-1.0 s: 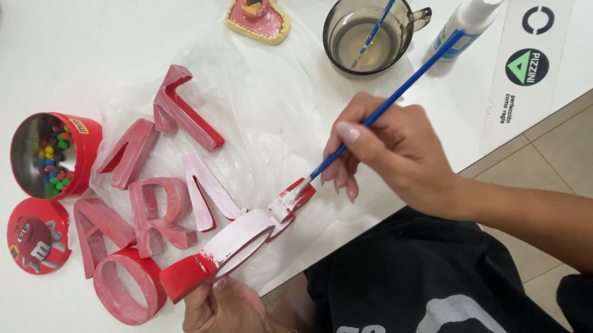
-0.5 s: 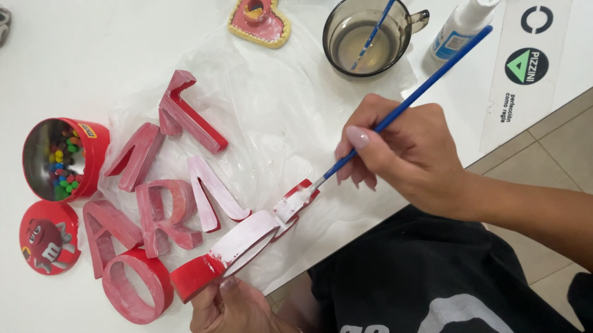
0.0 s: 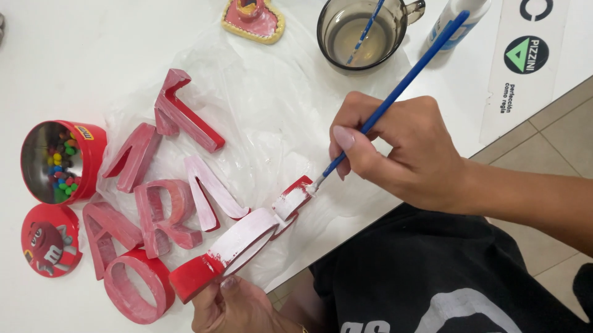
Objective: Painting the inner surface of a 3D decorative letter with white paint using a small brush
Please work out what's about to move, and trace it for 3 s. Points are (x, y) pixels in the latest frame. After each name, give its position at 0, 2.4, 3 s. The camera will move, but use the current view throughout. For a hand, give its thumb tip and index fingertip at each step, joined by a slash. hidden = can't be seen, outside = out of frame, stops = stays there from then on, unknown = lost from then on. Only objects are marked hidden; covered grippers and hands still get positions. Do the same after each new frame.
blue-handled paintbrush with white tip: (389, 102) (323, 136) (416, 128)
right hand: (341, 131)/(338, 155) (294, 165)/(293, 182) (378, 136)/(361, 158)

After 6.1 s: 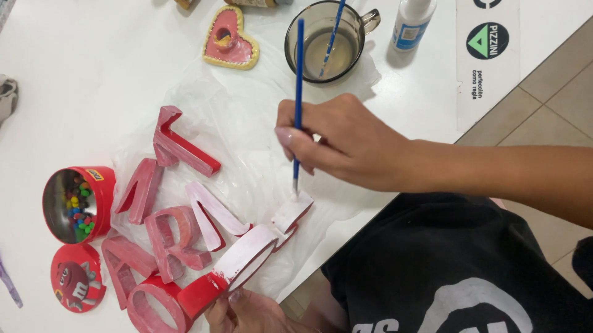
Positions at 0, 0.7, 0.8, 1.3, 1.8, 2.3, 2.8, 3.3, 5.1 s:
blue-handled paintbrush with white tip: (298, 109) (374, 114) (389, 107) (380, 127) (361, 137) (268, 177) (251, 161) (398, 244) (393, 131)
red and white curly decorative letter: (246, 255) (249, 251) (249, 252) (244, 254) (257, 245) (263, 239) (265, 234) (262, 210) hidden
left hand: (233, 291)/(232, 292) (235, 286)/(231, 292) (235, 290)/(228, 293) (235, 291)/(228, 293) (244, 284)/(244, 292) (245, 276)/(243, 280) (248, 273)/(241, 276) (246, 234)/(228, 241) unknown
right hand: (279, 133)/(291, 153) (344, 134)/(336, 155) (348, 134)/(338, 156) (355, 136)/(345, 160) (319, 166)/(322, 184) (260, 198)/(269, 196) (252, 191)/(264, 190) (335, 232)/(329, 220) (384, 135)/(357, 137)

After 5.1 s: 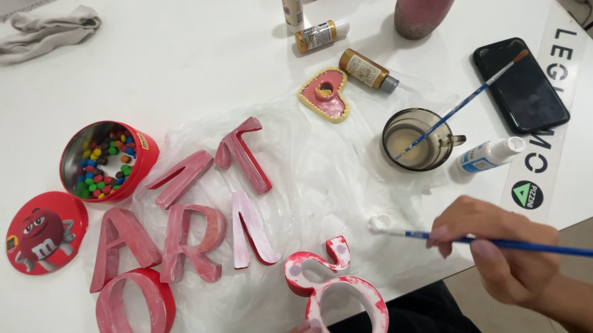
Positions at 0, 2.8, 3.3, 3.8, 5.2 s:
blue-handled paintbrush with white tip: (486, 241) (415, 295) (438, 294) (499, 237) (441, 293)
red and white curly decorative letter: hidden hidden hidden (319, 280) (316, 261)
right hand: (479, 241)/(445, 230) (391, 298)/(379, 282) (402, 290)/(385, 280) (529, 244)/(497, 236) (400, 273)/(391, 267)

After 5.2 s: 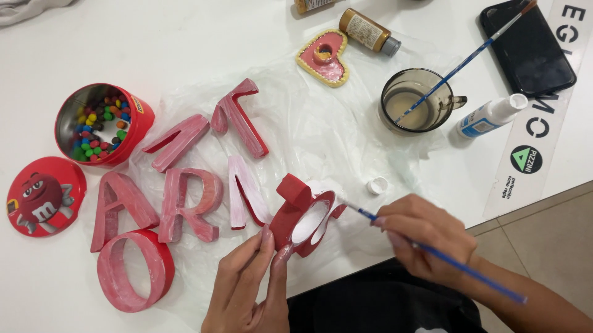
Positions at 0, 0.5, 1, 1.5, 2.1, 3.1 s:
blue-handled paintbrush with white tip: (431, 250) (420, 286) (415, 244) (429, 227) (435, 237) (406, 243)
red and white curly decorative letter: (307, 220) (311, 217) (299, 206) (291, 197) (286, 194) (290, 199)
left hand: (281, 248)/(274, 234) (287, 245)/(279, 229) (268, 226)/(258, 217) (258, 212)/(246, 200) (255, 210)/(243, 196) (259, 214)/(245, 203)
right hand: (391, 231)/(382, 226) (375, 268)/(365, 256) (382, 236)/(369, 229) (393, 218)/(381, 213) (390, 228)/(377, 220) (363, 239)/(350, 232)

